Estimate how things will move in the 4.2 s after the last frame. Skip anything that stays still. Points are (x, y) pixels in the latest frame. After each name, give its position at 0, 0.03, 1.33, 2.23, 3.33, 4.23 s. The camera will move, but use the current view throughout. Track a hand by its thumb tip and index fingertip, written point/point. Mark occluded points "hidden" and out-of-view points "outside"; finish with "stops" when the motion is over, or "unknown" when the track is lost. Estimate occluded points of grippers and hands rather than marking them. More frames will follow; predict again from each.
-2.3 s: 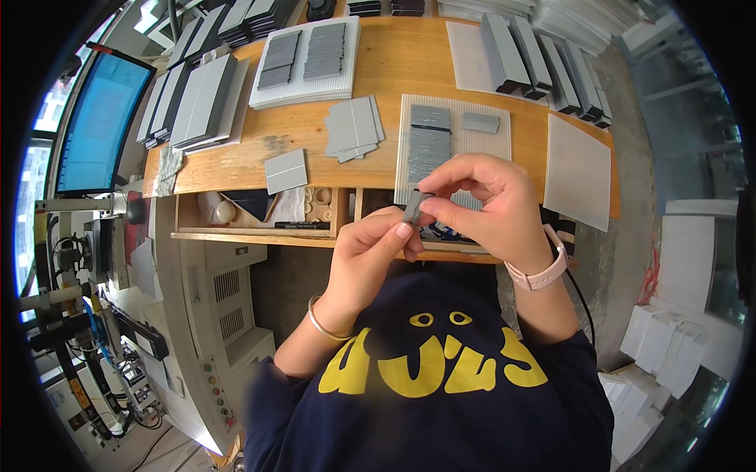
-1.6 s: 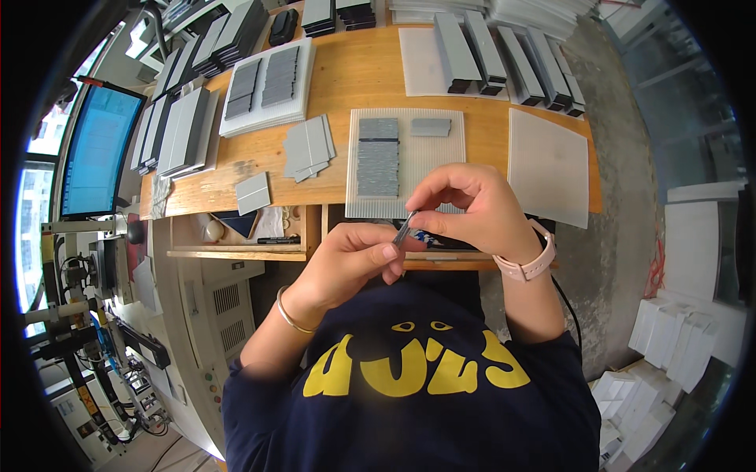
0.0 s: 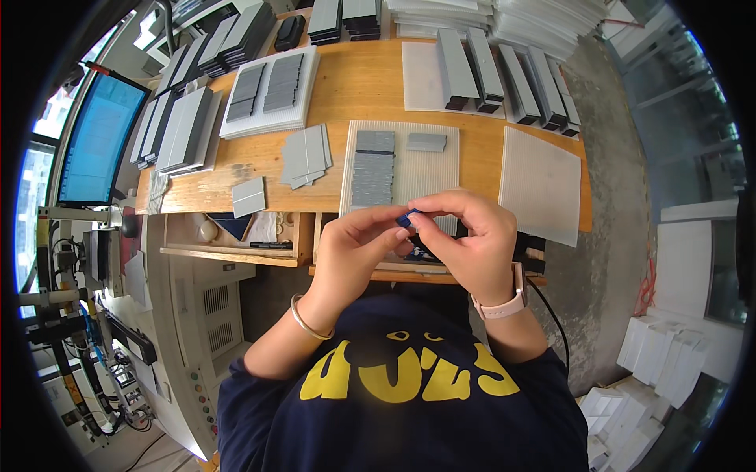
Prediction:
small bundle of grey strips: (406, 219) (406, 221) (414, 210) (403, 207) (423, 147) hidden
left hand: (401, 231)/(407, 210) (402, 232)/(406, 211) (394, 223)/(403, 213) (395, 213)/(395, 206) (400, 173)/(408, 157) (255, 213)/(250, 216)
right hand: (426, 215)/(425, 202) (425, 216)/(425, 202) (426, 216)/(433, 198) (424, 204)/(424, 199) (437, 150)/(429, 129) (320, 211)/(304, 183)

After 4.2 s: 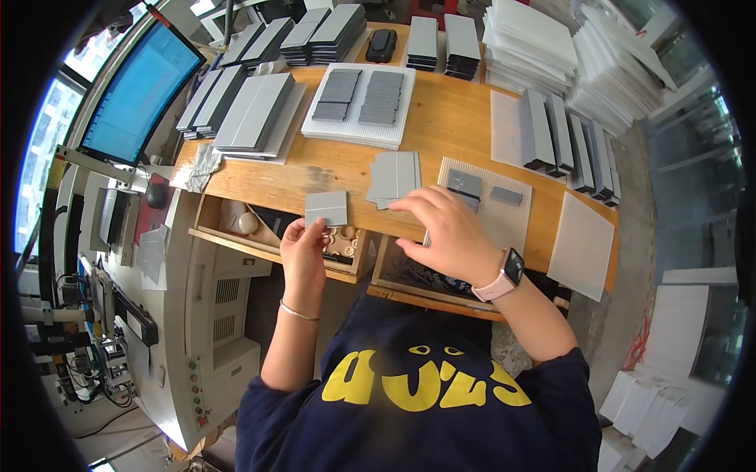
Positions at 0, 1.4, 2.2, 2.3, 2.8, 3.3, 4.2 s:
thin stack of grey scored sheets: (326, 209) (419, 280) (417, 287) (420, 283) (417, 279) (416, 262) (365, 225)
left hand: (320, 220)/(313, 221) (369, 214)/(427, 231) (416, 302)/(437, 273) (407, 304)/(434, 274) (391, 302)/(415, 264) (384, 263)/(407, 239) (373, 233)/(376, 213)
right hand: (409, 237)/(402, 208) (448, 273)/(412, 237) (438, 294)/(461, 276) (438, 294)/(463, 279) (441, 285)/(466, 272) (444, 266)/(461, 250) (397, 220)/(401, 204)

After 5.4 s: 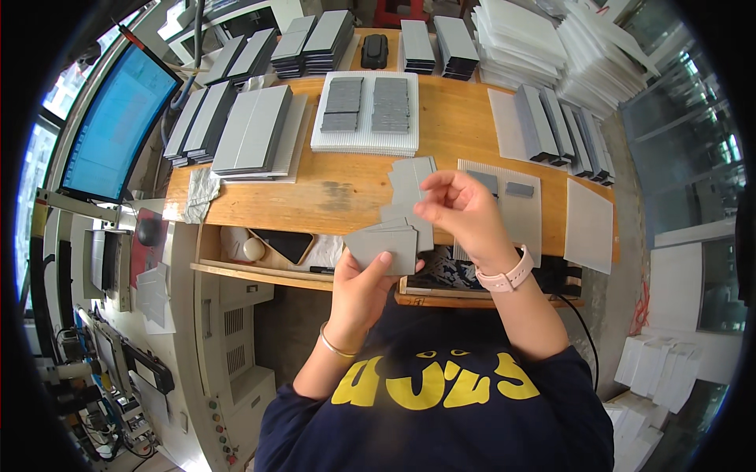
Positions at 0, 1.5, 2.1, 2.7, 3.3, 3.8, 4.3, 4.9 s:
thin stack of grey scored sheets: (384, 247) (408, 262) (462, 274) (490, 276) (506, 272) (506, 267) (504, 270) (497, 269)
left hand: (387, 251)/(389, 226) (407, 259)/(422, 239) (441, 267)/(476, 238) (478, 268)/(501, 238) (508, 260)/(512, 229) (518, 274)/(516, 234) (515, 282)/(517, 238) (500, 271)/(506, 242)
right hand: (421, 210)/(424, 187) (433, 285)/(402, 236) (470, 299)/(464, 234) (497, 296)/(490, 234) (507, 289)/(505, 237) (505, 293)/(509, 234) (501, 286)/(506, 238) (498, 287)/(512, 235)

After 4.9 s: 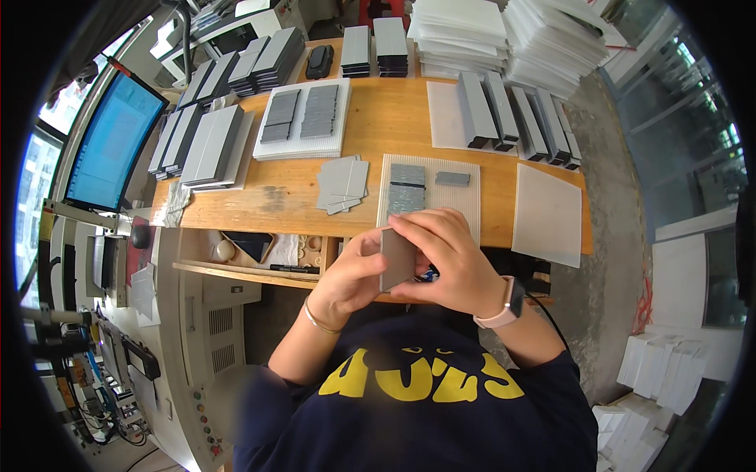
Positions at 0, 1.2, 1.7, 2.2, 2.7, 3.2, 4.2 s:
thin stack of grey scored sheets: (397, 258) (418, 217) (428, 213) (432, 208) (409, 184) (410, 151) (428, 173)
narrow grey strip bundle: hidden hidden hidden hidden (467, 187) (451, 189) hidden
left hand: (386, 259)/(418, 232) (430, 229)/(433, 220) (438, 227)/(443, 220) (446, 225)/(447, 217) (431, 194)/(431, 187) (426, 160)/(427, 158) (446, 184)/(443, 180)
right hand: (409, 280)/(402, 221) (449, 233)/(454, 226) (457, 234)/(455, 226) (461, 228)/(456, 224) (474, 201)/(478, 195) (467, 194)/(469, 186) (458, 191)/(458, 183)

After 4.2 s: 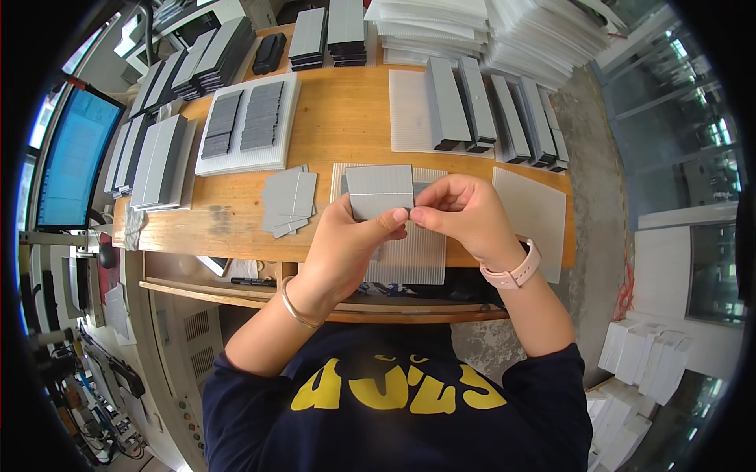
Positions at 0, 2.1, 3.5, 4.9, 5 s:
thin stack of grey scored sheets: (380, 192) (384, 204) (365, 170) (393, 217) (391, 215)
left hand: (401, 208)/(400, 198) (400, 217)/(389, 212) (387, 180)/(384, 178) (409, 239)/(411, 223) (410, 236)/(410, 222)
right hand: (417, 214)/(418, 203) (414, 223)/(417, 210) (433, 208)/(433, 197) (429, 240)/(425, 227) (430, 236)/(428, 224)

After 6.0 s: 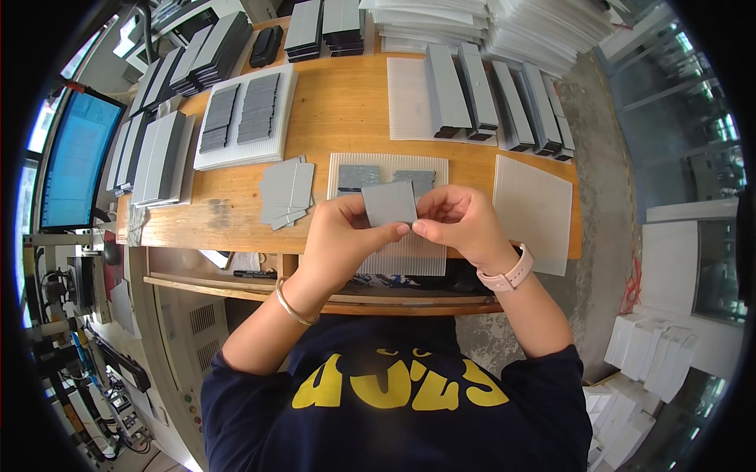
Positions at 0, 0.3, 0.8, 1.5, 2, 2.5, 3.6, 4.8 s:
thin stack of grey scored sheets: (389, 203) (372, 191) (369, 171) (387, 191) (391, 200) (391, 203) (397, 206) (376, 171)
left hand: (402, 226)/(396, 214) (396, 212)/(395, 202) (386, 184)/(388, 179) (401, 215)/(397, 195) (401, 222)/(401, 210) (404, 223)/(400, 215) (402, 225)/(397, 217) (388, 187)/(390, 181)
right hand: (417, 229)/(416, 210) (428, 212)/(430, 201) (434, 203)/(433, 192) (418, 211)/(418, 197) (416, 225)/(416, 213) (421, 225)/(423, 215) (417, 229)/(414, 215) (432, 206)/(433, 194)

